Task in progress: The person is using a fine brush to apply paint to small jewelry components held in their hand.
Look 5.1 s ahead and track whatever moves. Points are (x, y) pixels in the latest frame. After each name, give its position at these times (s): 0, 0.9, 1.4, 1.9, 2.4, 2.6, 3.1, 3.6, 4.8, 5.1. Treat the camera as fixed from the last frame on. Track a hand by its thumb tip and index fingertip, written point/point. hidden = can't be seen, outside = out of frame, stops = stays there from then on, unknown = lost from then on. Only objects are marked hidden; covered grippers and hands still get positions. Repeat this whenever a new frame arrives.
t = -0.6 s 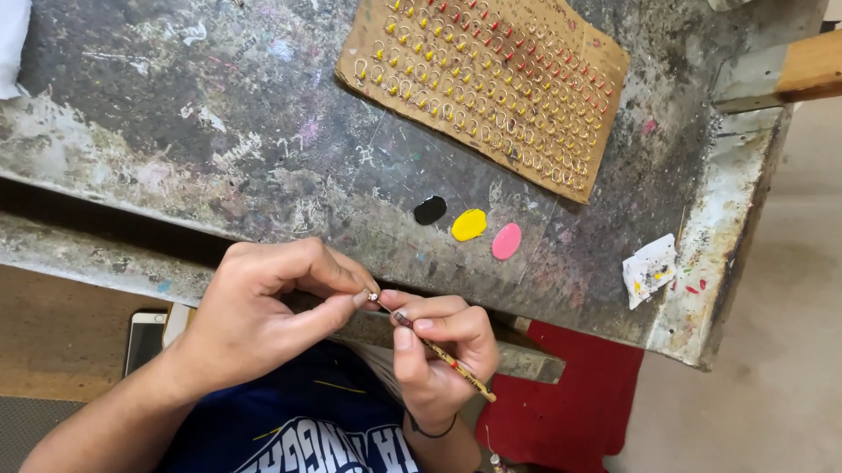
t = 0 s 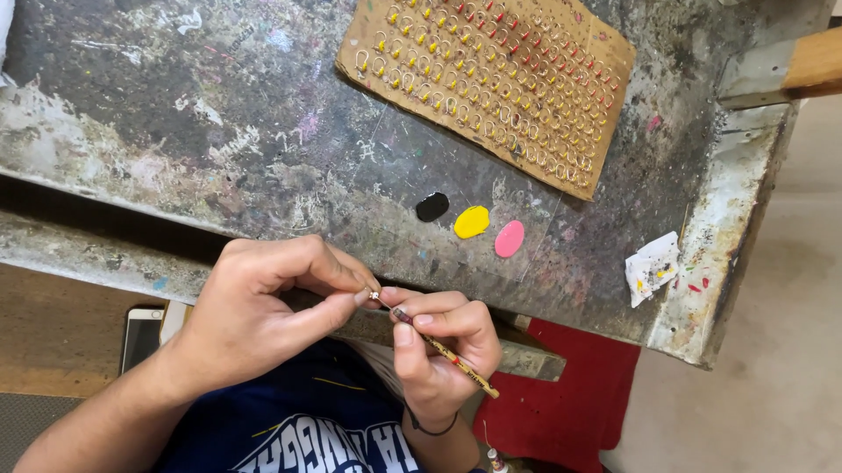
fine paintbrush with patterned yellow handle: (445, 351) (444, 350) (444, 350) (549, 335) (553, 290) (552, 289) (453, 360) (441, 348) (665, 327) (639, 318)
right hand: (403, 320)/(426, 330) (404, 320)/(426, 328) (402, 322)/(423, 329) (506, 297)/(519, 297) (514, 252)/(517, 256) (516, 253)/(518, 254) (416, 334)/(434, 336) (395, 321)/(418, 331) (651, 284)/(661, 302) (639, 293)/(649, 292)

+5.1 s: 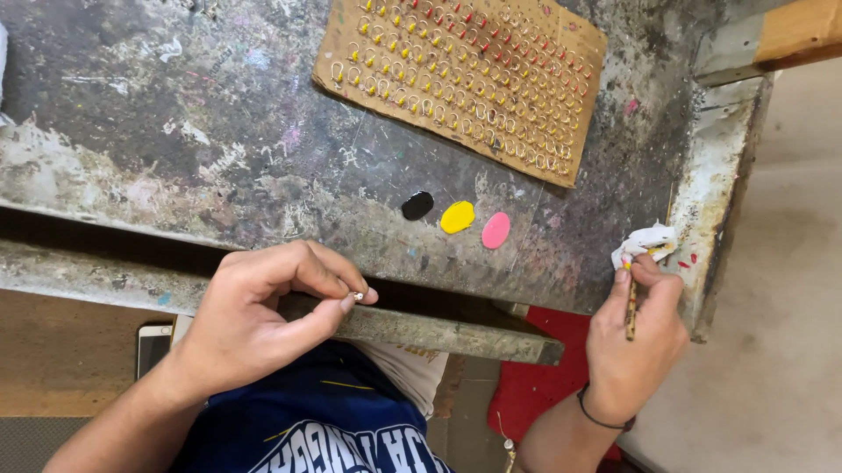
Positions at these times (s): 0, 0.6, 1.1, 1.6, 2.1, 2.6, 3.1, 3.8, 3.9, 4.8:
fine paintbrush with patterned yellow handle: (631, 300) (566, 293) (560, 285) (577, 291) (451, 343) (442, 342) stops
left hand: (351, 298)/(338, 308) (355, 305)/(339, 312) (360, 302)/(353, 308) stops
right hand: (630, 275)/(639, 273) (540, 267)/(542, 270) (536, 262)/(537, 263) (556, 276)/(565, 275) (408, 321)/(431, 325) (399, 318)/(421, 323) stops

